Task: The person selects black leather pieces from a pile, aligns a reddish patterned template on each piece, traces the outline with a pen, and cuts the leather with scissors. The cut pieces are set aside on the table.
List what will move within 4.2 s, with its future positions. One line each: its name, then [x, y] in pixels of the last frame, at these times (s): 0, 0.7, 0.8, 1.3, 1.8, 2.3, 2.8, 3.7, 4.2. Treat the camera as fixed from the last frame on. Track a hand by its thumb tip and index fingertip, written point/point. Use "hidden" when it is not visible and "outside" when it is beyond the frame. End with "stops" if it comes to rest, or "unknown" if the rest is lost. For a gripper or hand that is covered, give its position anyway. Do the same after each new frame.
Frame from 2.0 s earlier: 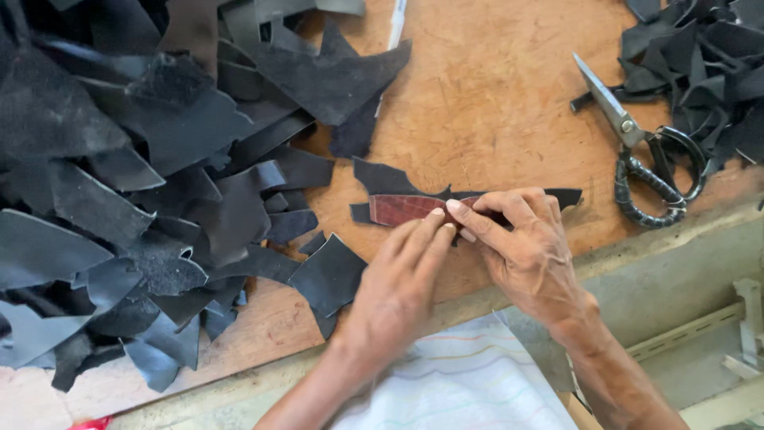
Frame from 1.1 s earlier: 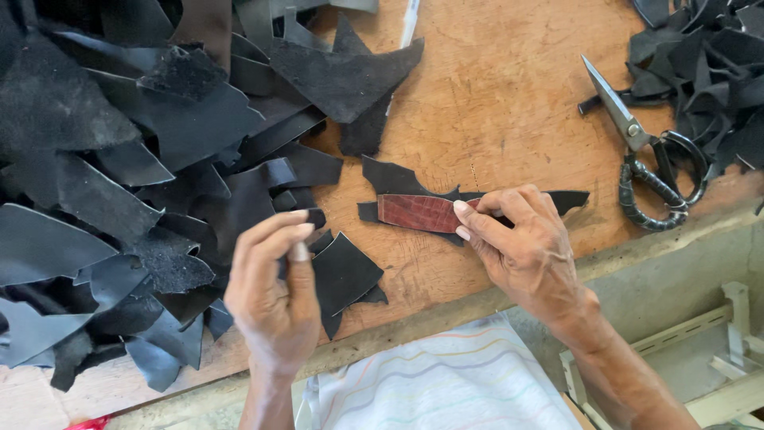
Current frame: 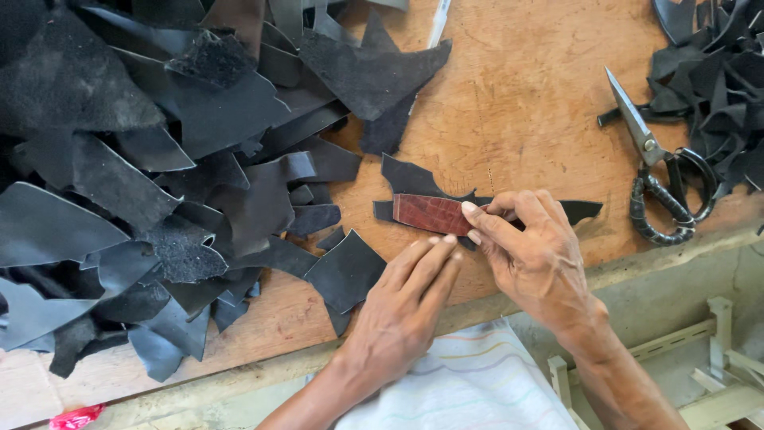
left hand: [432, 300]/[454, 252] [436, 275]/[471, 224] [461, 272]/[481, 225] [485, 285]/[497, 230] [473, 281]/[468, 217] [485, 281]/[496, 224] [487, 287]/[501, 230] stops
right hand: [476, 233]/[467, 205] [584, 206]/[593, 174] [593, 210]/[610, 178] [565, 220]/[584, 215] [560, 214]/[564, 220] stops

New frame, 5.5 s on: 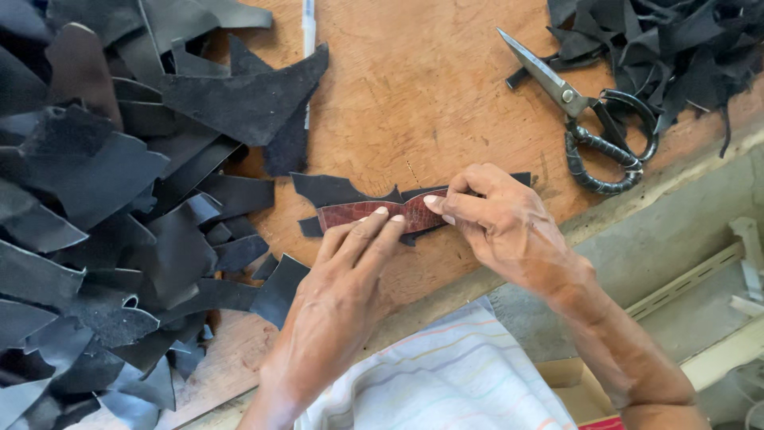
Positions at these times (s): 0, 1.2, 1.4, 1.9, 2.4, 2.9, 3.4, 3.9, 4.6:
reddish patterned template: [403, 215] [402, 212] [401, 210] [392, 206] [412, 200] [412, 199] [418, 197] [409, 193] hidden
long notched black leather strip: [395, 195] [396, 191] [397, 190] [341, 172] stops
white pen: [309, 41] [309, 41] [309, 41] [309, 41] [309, 41] [319, 52] [376, 48] [406, 133] [353, 188]
large triangular black leather piece: [251, 103] [251, 103] [251, 103] [251, 103] [200, 65] [207, 21] [261, 14] stops
left hand: [377, 285]/[392, 220] [393, 271]/[407, 235] [424, 256]/[413, 216] [450, 259]/[430, 206] [454, 255]/[433, 201] [457, 257]/[434, 200] [446, 257]/[437, 198] [441, 257]/[443, 196] [457, 268]/[464, 217]
right hand: [455, 218]/[430, 200] [447, 214]/[434, 194] [451, 215]/[433, 197] [395, 159]/[359, 141] [337, 97]/[279, 63] [341, 94]/[301, 37] [415, 67]/[412, 46] [364, 173]/[361, 176] [338, 222]/[340, 201]

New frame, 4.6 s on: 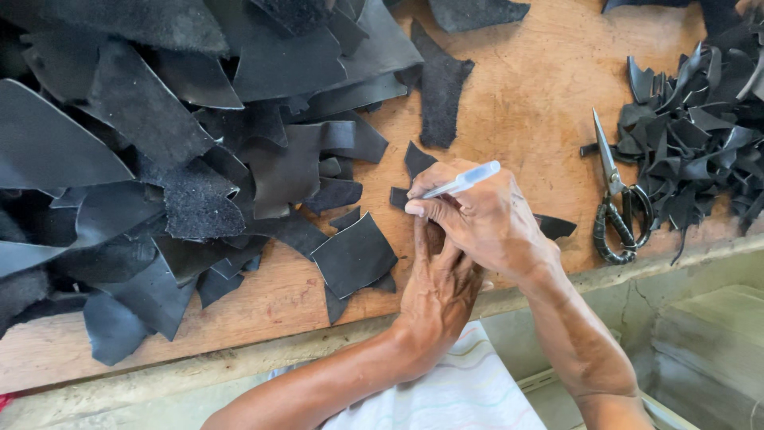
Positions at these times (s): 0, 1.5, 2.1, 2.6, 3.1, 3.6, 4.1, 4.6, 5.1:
reddish patterned template: hidden [439, 217] [438, 203] [434, 204] [443, 210] [446, 213] [430, 210] [425, 209] [443, 210]
white pen: [457, 183] [459, 167] [499, 150] [503, 172] [535, 194] [554, 210] [517, 191] [487, 177] [538, 198]
left hand: [467, 291]/[487, 249] [469, 291]/[495, 244] [467, 282]/[493, 238] [466, 283]/[486, 232] [468, 283]/[488, 225] [472, 284]/[484, 223] [459, 287]/[473, 236] [461, 287]/[481, 245] [475, 284]/[488, 226]
right hand: [412, 209]/[422, 191] [414, 197]/[423, 184] [431, 176]/[436, 168] [444, 192]/[444, 182] [471, 205]/[476, 191] [484, 216]/[490, 203] [464, 199]/[464, 189] [429, 192]/[428, 178] [477, 205]/[476, 194]

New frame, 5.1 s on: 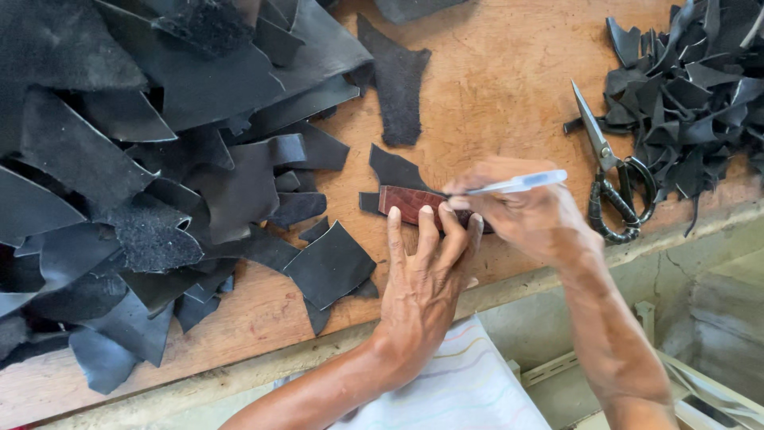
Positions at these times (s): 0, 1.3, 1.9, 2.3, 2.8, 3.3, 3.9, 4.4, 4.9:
white pen: [510, 185] [523, 195] [529, 199] [526, 196] [528, 195] [533, 202] [546, 198] [585, 208] [547, 204]
left hand: [468, 277]/[474, 216] [456, 277]/[471, 217] [466, 281]/[468, 219] [467, 280]/[469, 218] [464, 279]/[467, 216] [463, 278]/[470, 218] [445, 271]/[483, 214] [470, 275]/[495, 214] [472, 278]/[485, 214]
right hand: [456, 196]/[455, 185] [463, 207]/[467, 193] [467, 217]/[467, 204] [467, 212]/[468, 200] [466, 214]/[466, 200] [473, 209]/[478, 198] [493, 209]/[502, 194] [520, 214]/[526, 207] [487, 208]/[493, 196]

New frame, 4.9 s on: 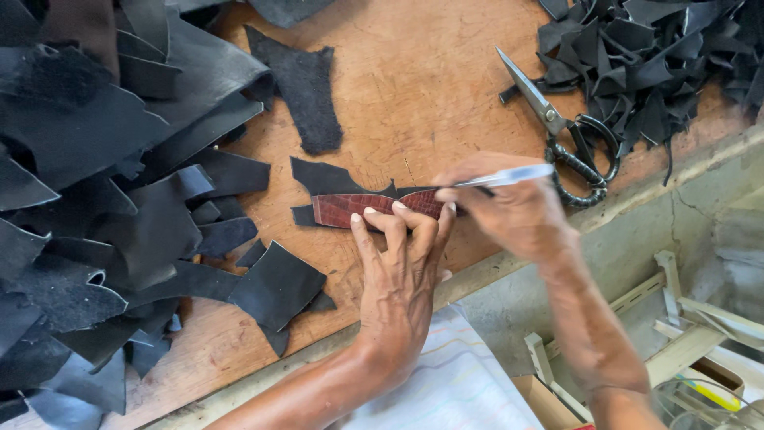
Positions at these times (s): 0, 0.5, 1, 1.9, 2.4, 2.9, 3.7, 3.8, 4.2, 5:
reddish patterned template: [389, 207] [382, 208] [389, 206] [434, 199] [445, 199] [444, 199] [450, 192] [448, 194] stops
white pen: [499, 178] [476, 185] [531, 179] [524, 186] [532, 181] [535, 201] [496, 238] [511, 236] [540, 208] [541, 214]
left hand: [441, 267]/[439, 200] [441, 267]/[430, 204] [432, 268]/[442, 200] [413, 228]/[437, 200] [420, 213]/[432, 209] [386, 212]/[444, 192] [404, 216]/[418, 215] [404, 213]/[419, 211] [409, 205]/[413, 210] [398, 207]/[406, 208]
right hand: [439, 193]/[444, 180] [428, 197]/[430, 187] [465, 193]/[470, 181] [469, 199]/[474, 191] [466, 199]/[474, 189] [469, 214]/[476, 202] [435, 237]/[444, 221] [436, 233]/[446, 219] [469, 219]/[474, 207] [474, 218]/[480, 210]

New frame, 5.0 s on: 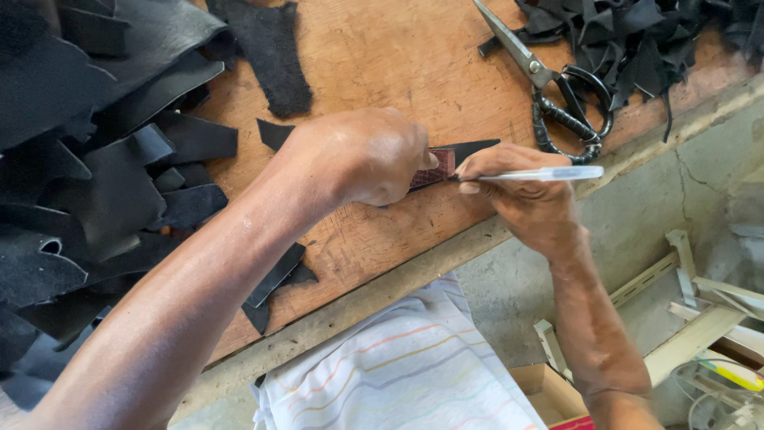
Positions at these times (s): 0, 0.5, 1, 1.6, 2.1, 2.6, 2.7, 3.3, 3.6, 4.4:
reddish patterned template: [437, 166] [440, 157] [443, 154] [446, 159] [453, 156] stops
white pen: [531, 176] [488, 201] [485, 192] [447, 218] [413, 212] [404, 207] [401, 208] [481, 195] [485, 193] [459, 209]
left hand: [381, 177]/[391, 179] [394, 183]/[401, 182] [401, 179]/[402, 175] [390, 182]/[397, 181] [400, 174]/[412, 166] [412, 167]/[425, 161] [413, 169]/[424, 162] [414, 177]/[427, 178] [418, 187]/[434, 186] [403, 179]/[420, 176]
right hand: [462, 186]/[467, 176] [421, 202]/[426, 184] [415, 200]/[417, 186] [385, 207]/[380, 194] [351, 201]/[347, 194] [344, 197]/[347, 197] [345, 200]/[348, 200] [411, 199]/[406, 179] [415, 196]/[409, 178] [396, 197]/[388, 189]

